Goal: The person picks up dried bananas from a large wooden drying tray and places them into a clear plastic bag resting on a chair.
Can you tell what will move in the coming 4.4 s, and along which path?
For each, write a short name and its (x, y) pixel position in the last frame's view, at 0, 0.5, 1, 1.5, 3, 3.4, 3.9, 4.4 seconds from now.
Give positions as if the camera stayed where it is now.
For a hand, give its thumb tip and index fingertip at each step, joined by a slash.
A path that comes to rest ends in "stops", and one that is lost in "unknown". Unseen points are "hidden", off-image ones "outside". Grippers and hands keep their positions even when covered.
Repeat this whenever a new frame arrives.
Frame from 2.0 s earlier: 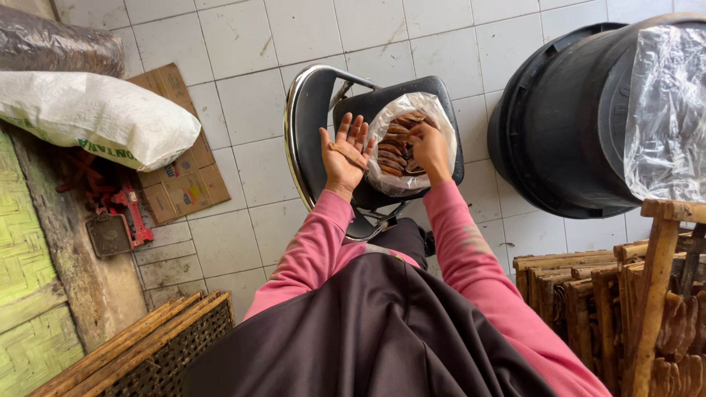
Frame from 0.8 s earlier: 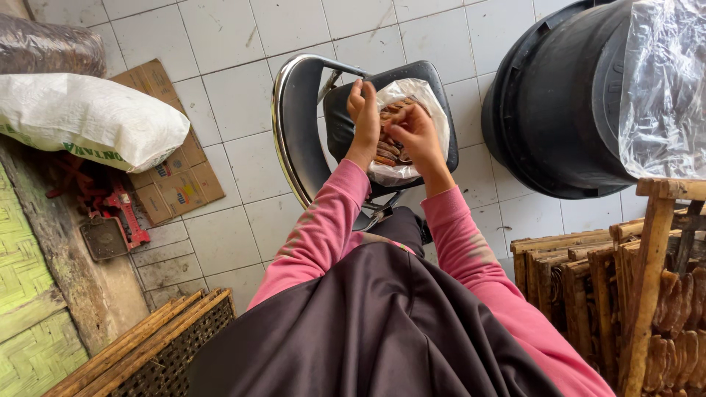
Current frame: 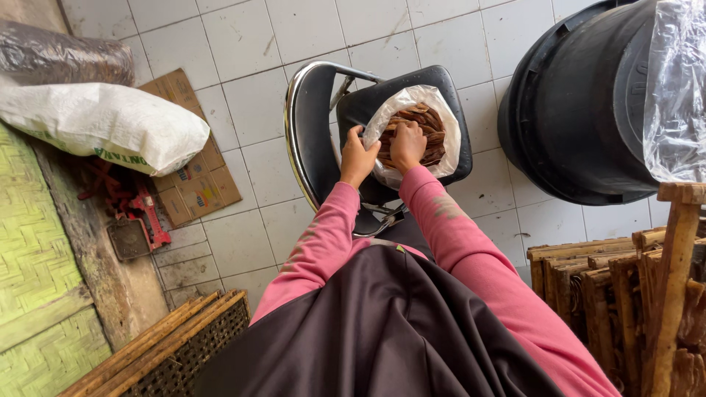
left hand: (378, 143)/(358, 126) (509, 156)/(510, 131) outside outside outside outside outside outside
right hand: (391, 139)/(396, 133) (473, 188)/(478, 178) outside outside outside outside outside outside

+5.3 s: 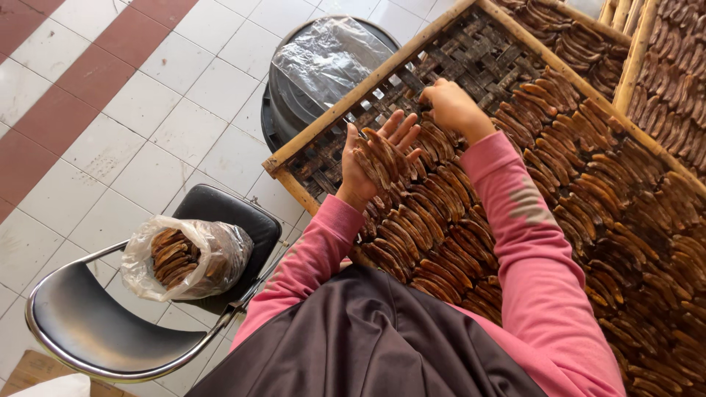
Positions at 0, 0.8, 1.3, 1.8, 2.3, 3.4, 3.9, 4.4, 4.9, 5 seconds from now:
bunch of dried bananas: (381, 159) (382, 159) (382, 159) (388, 164) (383, 163) (285, 215) (251, 260) (252, 277) (239, 277) (239, 278)
dried banana slice: hidden (441, 126) (453, 130) (405, 153) hidden hidden hidden hidden hidden hidden
left hand: (346, 120)/(401, 109) (342, 123)/(399, 109) (341, 122)/(403, 109) (347, 127)/(410, 122) (339, 128)/(399, 117) (237, 206)/(278, 182) (206, 266)/(232, 239) (217, 276)/(239, 254) (205, 279)/(226, 255) (205, 279)/(226, 255)
right hand: (431, 107)/(423, 98) (433, 113)/(429, 108) (475, 113)/(468, 110) (407, 113)/(394, 108) (429, 125)/(426, 115) (279, 176)/(277, 163) (261, 251)/(262, 242) (265, 233)/(260, 231) (256, 239)/(251, 230) (258, 240)/(253, 229)

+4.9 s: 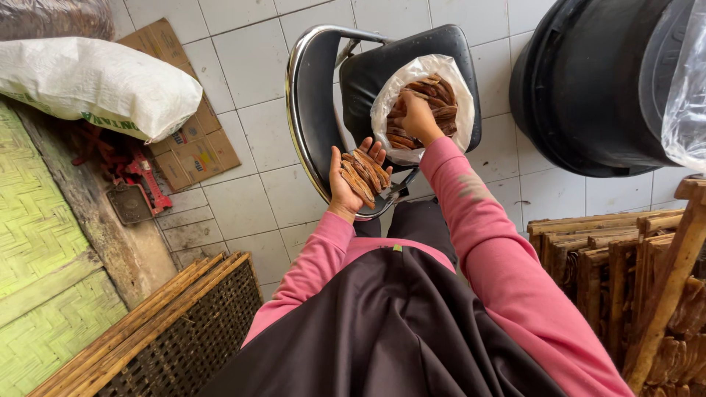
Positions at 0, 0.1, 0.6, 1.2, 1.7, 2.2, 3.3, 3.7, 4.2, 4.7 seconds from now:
bunch of dried bananas: (364, 175) (363, 175) (362, 169) (371, 160) (369, 160) (353, 158) (363, 156) (351, 156) stops
small stack of dried banana slices: hidden hidden hidden hidden hidden hidden (368, 143) (410, 116) (405, 119) (407, 110)
left hand: (332, 146)/(368, 139) (332, 145)/(368, 138) (332, 141)/(368, 133) (338, 128)/(379, 115) (338, 124)/(378, 114) (318, 127)/(358, 111) (329, 121)/(376, 107) (315, 116)/(363, 96) stops
right hand: (394, 123)/(397, 107) (394, 124)/(400, 108) (399, 122)/(392, 113) (384, 146)/(386, 138) (382, 149)/(387, 142) (395, 139)/(392, 133) (378, 145)/(382, 135) (407, 133)/(407, 119) (390, 149)/(398, 136) (397, 140)/(399, 129)

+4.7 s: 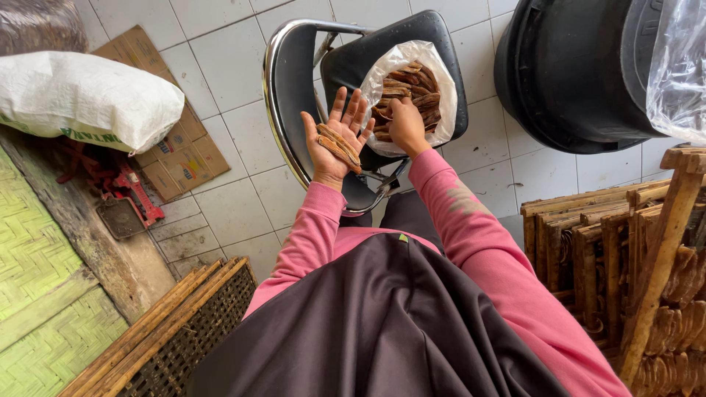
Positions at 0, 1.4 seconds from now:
bunch of dried bananas: (339, 148) (400, 110)
left hand: (299, 112)/(343, 88) (415, 61)/(399, 28)
right hand: (388, 125)/(389, 114) (398, 124)/(403, 118)

